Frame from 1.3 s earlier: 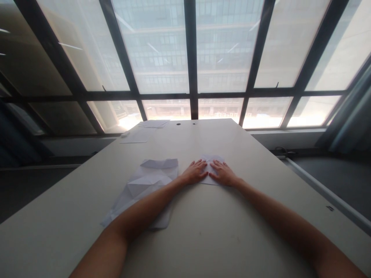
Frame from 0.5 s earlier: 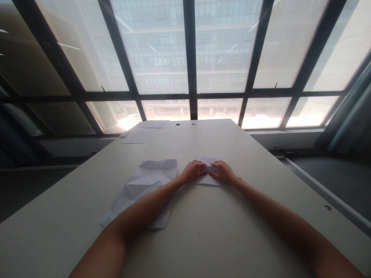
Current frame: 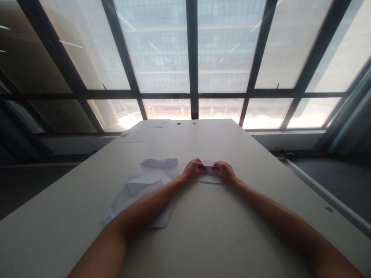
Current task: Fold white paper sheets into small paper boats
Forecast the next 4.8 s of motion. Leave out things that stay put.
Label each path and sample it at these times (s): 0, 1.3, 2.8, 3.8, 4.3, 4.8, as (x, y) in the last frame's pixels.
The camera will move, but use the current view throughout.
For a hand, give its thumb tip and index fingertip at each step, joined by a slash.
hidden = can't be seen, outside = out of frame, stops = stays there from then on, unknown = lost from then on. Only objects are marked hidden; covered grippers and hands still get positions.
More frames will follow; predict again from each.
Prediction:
left hand: (205, 167)/(206, 169) (209, 174)/(211, 165) (211, 180)/(212, 165) (210, 179)/(213, 168) (210, 181)/(215, 170) (210, 179)/(215, 171)
right hand: (214, 168)/(213, 169) (217, 168)/(217, 157) (212, 172)/(209, 164) (213, 170)/(214, 163) stops

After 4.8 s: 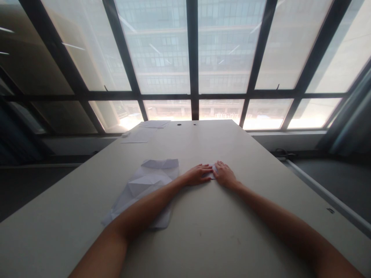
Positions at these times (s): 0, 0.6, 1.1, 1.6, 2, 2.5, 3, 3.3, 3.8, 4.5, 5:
left hand: (210, 180)/(215, 172) (211, 178)/(216, 174) (212, 180)/(215, 176) (211, 174)/(214, 175) (209, 174)/(214, 168) (210, 174)/(206, 163) (211, 180)/(211, 166) (211, 180)/(211, 167) (211, 179)/(213, 170) (210, 174)/(212, 173) (204, 163)/(203, 152)
right hand: (214, 171)/(214, 164) (214, 170)/(215, 165) (214, 170)/(215, 165) (213, 170)/(212, 166) (213, 171)/(212, 164) (215, 170)/(218, 163) (215, 170)/(217, 163) (215, 170)/(217, 163) (215, 170)/(218, 163) (211, 168)/(212, 168) (213, 167)/(214, 171)

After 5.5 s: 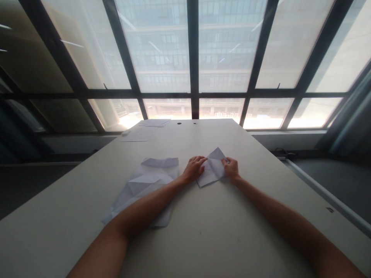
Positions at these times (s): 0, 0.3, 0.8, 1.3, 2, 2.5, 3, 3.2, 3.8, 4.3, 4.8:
small folded white paper: (212, 168) (211, 169) (212, 169) (211, 171) (208, 174) stops
left hand: (204, 167)/(209, 159) (206, 169)/(210, 165) (209, 173)/(212, 167) (206, 171)/(209, 162) (208, 171)/(211, 164) (206, 169)/(207, 163) (208, 171)/(211, 164) stops
right hand: (222, 159)/(222, 164) (220, 161)/(219, 164) (221, 165)/(222, 165) (220, 165)/(217, 166) (209, 173)/(207, 164) (212, 168)/(212, 167) (208, 172)/(205, 168) (206, 174)/(206, 164) (209, 170)/(210, 163) (209, 173)/(209, 165) (209, 173)/(208, 165)

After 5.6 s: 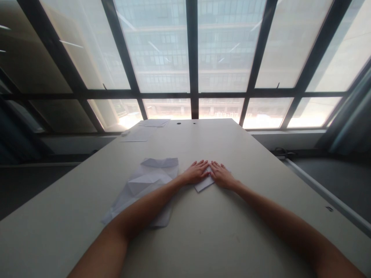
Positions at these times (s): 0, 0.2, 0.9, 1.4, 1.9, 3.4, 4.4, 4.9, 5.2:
right hand: (211, 172)/(210, 164) (214, 171)/(214, 164) (212, 171)/(215, 163) (217, 169)/(218, 162) (213, 171)/(210, 165) (211, 171)/(211, 173) (211, 170)/(216, 167) (214, 172)/(217, 165) (209, 175)/(205, 166)

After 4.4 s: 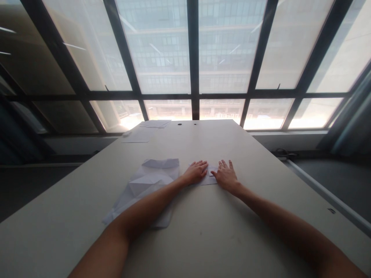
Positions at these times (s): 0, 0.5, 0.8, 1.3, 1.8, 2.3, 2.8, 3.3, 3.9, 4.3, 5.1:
right hand: (212, 171)/(217, 167) (214, 173)/(217, 165) (209, 176)/(206, 167) (209, 175)/(208, 167) (211, 174)/(211, 165) (211, 173)/(211, 165) (211, 173)/(211, 164) (213, 171)/(210, 170) (214, 170)/(212, 170) (216, 171)/(213, 172) (213, 170)/(216, 164)

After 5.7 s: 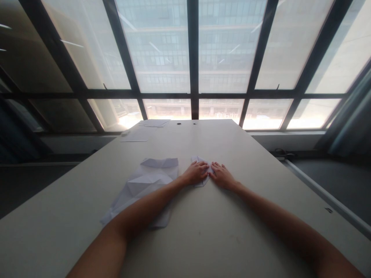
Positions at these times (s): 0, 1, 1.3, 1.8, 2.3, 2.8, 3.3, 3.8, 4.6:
left hand: (208, 173)/(211, 168) (206, 171)/(209, 164) (208, 174)/(212, 165) (209, 174)/(214, 168) (209, 172)/(209, 164) (204, 166)/(199, 158) (203, 166)/(203, 158) (210, 174)/(213, 167) (205, 171)/(207, 163)

